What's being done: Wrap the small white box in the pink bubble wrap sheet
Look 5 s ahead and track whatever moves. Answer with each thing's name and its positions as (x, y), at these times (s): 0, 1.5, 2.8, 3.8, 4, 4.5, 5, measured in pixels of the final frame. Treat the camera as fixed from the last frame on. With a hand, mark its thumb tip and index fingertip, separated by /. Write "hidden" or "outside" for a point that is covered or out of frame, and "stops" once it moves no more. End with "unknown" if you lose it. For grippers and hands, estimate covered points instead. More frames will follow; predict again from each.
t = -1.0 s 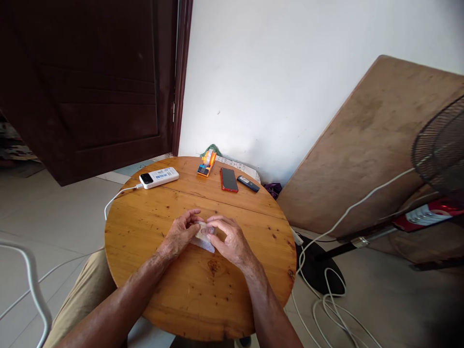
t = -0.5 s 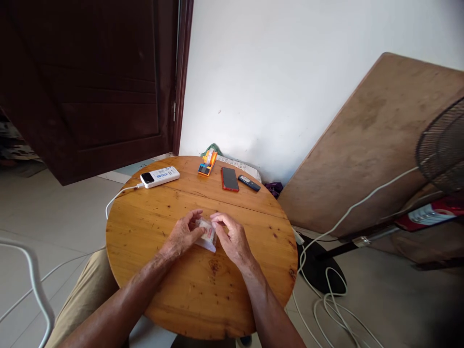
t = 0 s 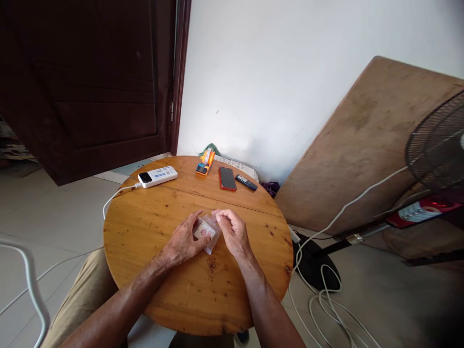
pink bubble wrap sheet: (207, 234) (211, 223) (213, 233) (217, 230) (217, 228) (214, 220) (214, 222)
left hand: (208, 236)/(202, 212) (209, 241)/(207, 223) (205, 228)/(208, 228) (212, 239)/(206, 222) (208, 235)/(206, 227) (193, 217)/(190, 220) (194, 210)/(191, 208)
right hand: (218, 216)/(215, 218) (217, 216)/(219, 208) (214, 219)/(209, 219) (227, 215)/(223, 210) (227, 215)/(223, 208) (233, 215)/(230, 207) (233, 218)/(231, 213)

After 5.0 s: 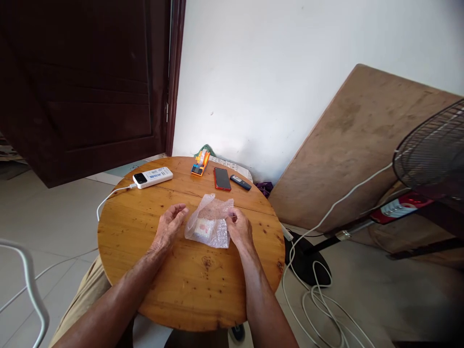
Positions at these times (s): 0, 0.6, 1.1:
left hand: (189, 209)/(187, 208) (203, 207)/(205, 207) (196, 205)/(200, 209)

